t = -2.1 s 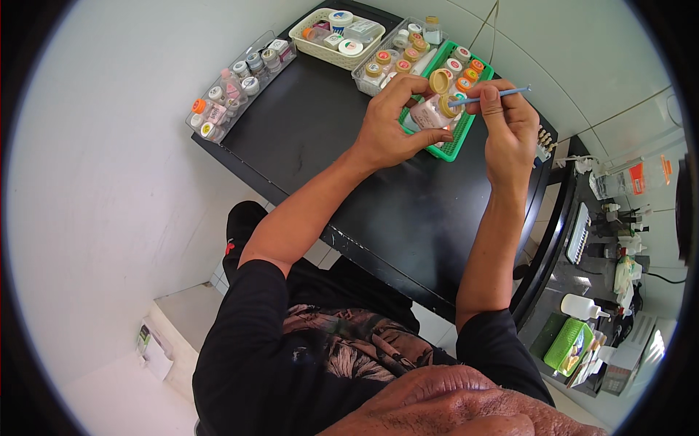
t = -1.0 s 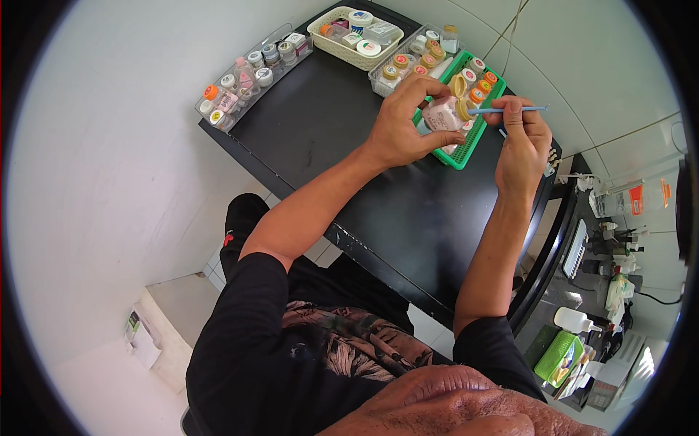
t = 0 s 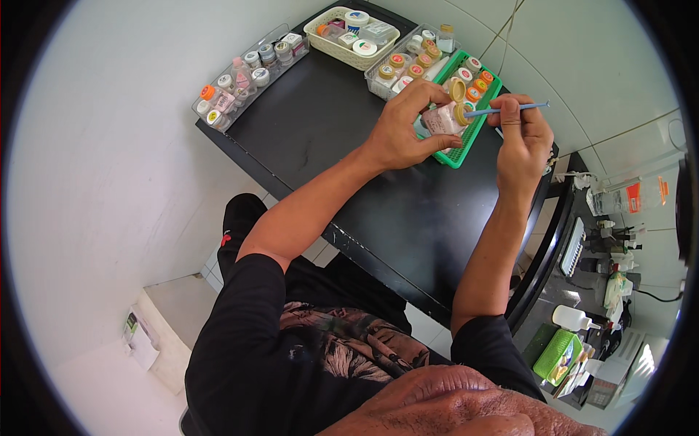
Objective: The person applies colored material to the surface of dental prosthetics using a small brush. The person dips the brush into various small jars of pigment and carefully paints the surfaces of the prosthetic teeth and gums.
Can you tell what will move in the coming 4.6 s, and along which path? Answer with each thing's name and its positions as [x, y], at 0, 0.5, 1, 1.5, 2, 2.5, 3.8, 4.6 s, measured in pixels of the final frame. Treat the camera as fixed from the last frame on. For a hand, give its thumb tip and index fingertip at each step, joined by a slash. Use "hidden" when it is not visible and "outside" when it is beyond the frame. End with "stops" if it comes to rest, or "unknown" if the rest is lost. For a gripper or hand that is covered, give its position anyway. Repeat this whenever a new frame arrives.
small pink powder jar with gold flip lid: [446, 119] [448, 114] [445, 113] [425, 111] stops
thin light-blue applicator tool: [506, 109] [493, 111] [490, 103] [475, 104] [477, 104] [473, 103] [489, 102] [480, 105]
left hand: [460, 145]/[448, 104] [453, 139]/[451, 100] [441, 124]/[453, 83] [445, 127]/[427, 86] [446, 130]/[439, 87] [436, 121]/[423, 86] [442, 122]/[439, 87] [447, 130]/[433, 87]
right hand: [507, 96]/[493, 100] [475, 102]/[476, 105] [474, 94]/[471, 99] [464, 96]/[465, 100] [465, 95]/[466, 99] [460, 96]/[461, 102] [471, 90]/[472, 96] [466, 96]/[466, 103]

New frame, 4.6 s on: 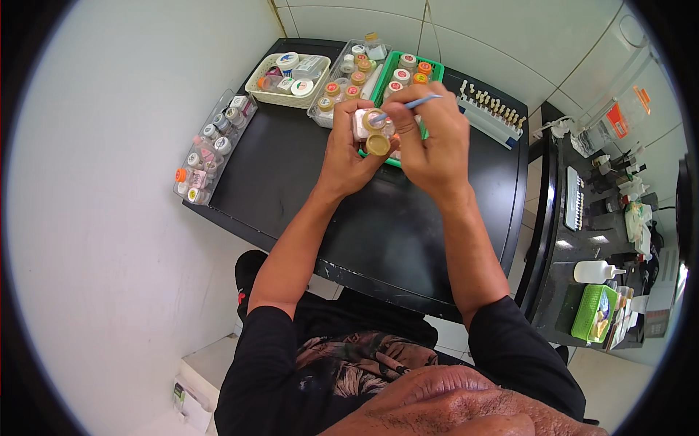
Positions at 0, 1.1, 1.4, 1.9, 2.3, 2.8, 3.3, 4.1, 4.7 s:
thin light-blue applicator tool: [407, 106] [405, 116] [395, 123] [397, 115] [399, 113] [393, 115] [396, 109] stops
left hand: [395, 138]/[369, 102] [386, 129]/[349, 109] [388, 131]/[352, 108] [390, 133]/[351, 109] [388, 137]/[364, 105] [383, 127]/[352, 108] [380, 129]/[357, 106] stops
right hand: [389, 104]/[394, 110] [384, 111]/[391, 114] [373, 123]/[380, 123] [381, 114]/[387, 118] [380, 111]/[383, 112] [376, 114]/[380, 117] [381, 108]/[383, 108] [378, 108]/[379, 109] [376, 109]/[378, 109]

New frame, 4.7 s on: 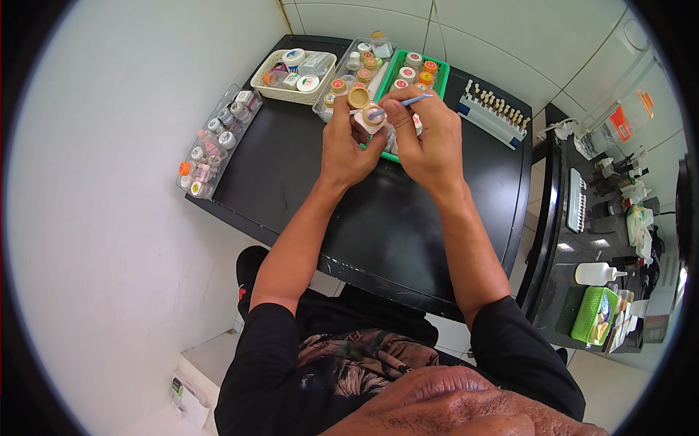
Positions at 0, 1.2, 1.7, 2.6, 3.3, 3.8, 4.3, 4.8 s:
small pink powder jar with gold flip lid: [370, 118] [372, 119] [373, 117] [250, 170] [262, 183] [256, 184] [261, 185] [294, 205]
thin light-blue applicator tool: [402, 105] [400, 106] [400, 104] [255, 150] [273, 164] [265, 164] [273, 171] [300, 216]
left hand: [387, 126]/[363, 103] [393, 126]/[363, 105] [393, 124]/[362, 106] [268, 168]/[244, 160] [277, 182]/[257, 177] [271, 182]/[252, 177] [274, 184]/[254, 175] [311, 210]/[280, 192]
right hand: [382, 106]/[384, 106] [384, 108]/[388, 106] [390, 101]/[393, 100] [376, 141]/[379, 125] [314, 191]/[318, 198] [356, 152]/[350, 132] [343, 188]/[340, 166] [293, 223]/[285, 211]

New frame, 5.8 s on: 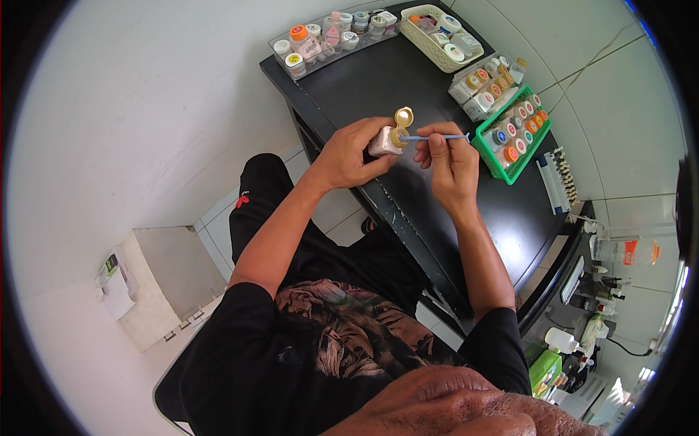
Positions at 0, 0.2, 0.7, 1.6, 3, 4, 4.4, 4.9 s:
thin light-blue applicator tool: [435, 137] [434, 137] [435, 141] [431, 141] [427, 157] [437, 149] [439, 153] [445, 152]
right hand: [435, 132]/[423, 132] [436, 131]/[424, 132] [422, 137]/[420, 136] [417, 139]/[418, 136] [410, 151]/[415, 144] [420, 143]/[421, 142] [422, 142]/[422, 143] [437, 142]/[436, 145]

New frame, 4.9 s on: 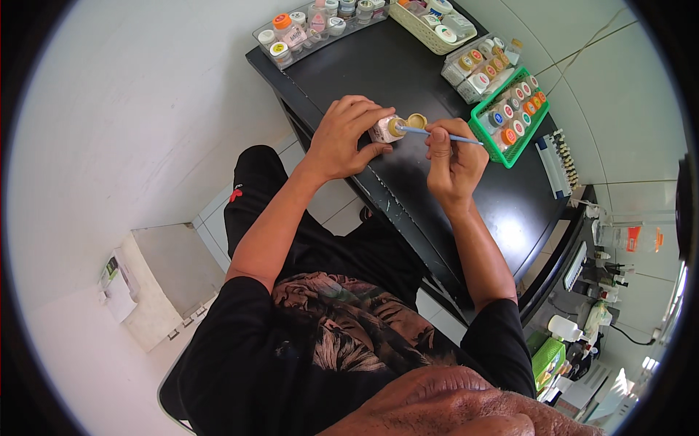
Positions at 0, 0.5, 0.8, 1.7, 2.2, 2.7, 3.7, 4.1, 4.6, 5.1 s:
small pink powder jar with gold flip lid: [388, 129] [388, 130] [389, 132] [388, 134] [387, 135] [388, 137] [387, 143] [386, 142] [386, 142] [381, 139]
thin light-blue applicator tool: [439, 135] [436, 130] [437, 131] [440, 128] [433, 129] [430, 128] [421, 142] [429, 153] [419, 154] [422, 158]
left hand: [389, 152]/[393, 111] [391, 154]/[394, 112] [390, 155]/[394, 113] [393, 159]/[391, 117] [391, 162]/[388, 118] [387, 163]/[387, 121] [384, 172]/[386, 133] [385, 168]/[383, 129] [386, 164]/[381, 127] [383, 159]/[392, 122]
right hand: [430, 125]/[429, 128] [428, 123]/[421, 125] [430, 122]/[419, 126] [444, 119]/[432, 120] [420, 124]/[418, 126] [418, 123]/[416, 125] [406, 139]/[410, 141] [411, 146]/[416, 147] [403, 149]/[408, 149] [402, 148]/[404, 146]

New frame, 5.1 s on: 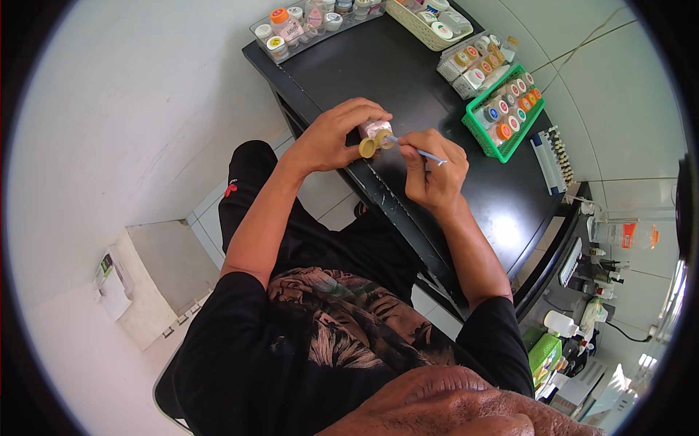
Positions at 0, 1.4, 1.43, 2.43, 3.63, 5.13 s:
thin light-blue applicator tool: [417, 152] [403, 144] [403, 144] [408, 139] stops
left hand: [378, 153]/[387, 116] [373, 140]/[372, 115] [373, 141]/[374, 114] [383, 153]/[371, 121] [377, 147]/[376, 115] [381, 151]/[370, 119]

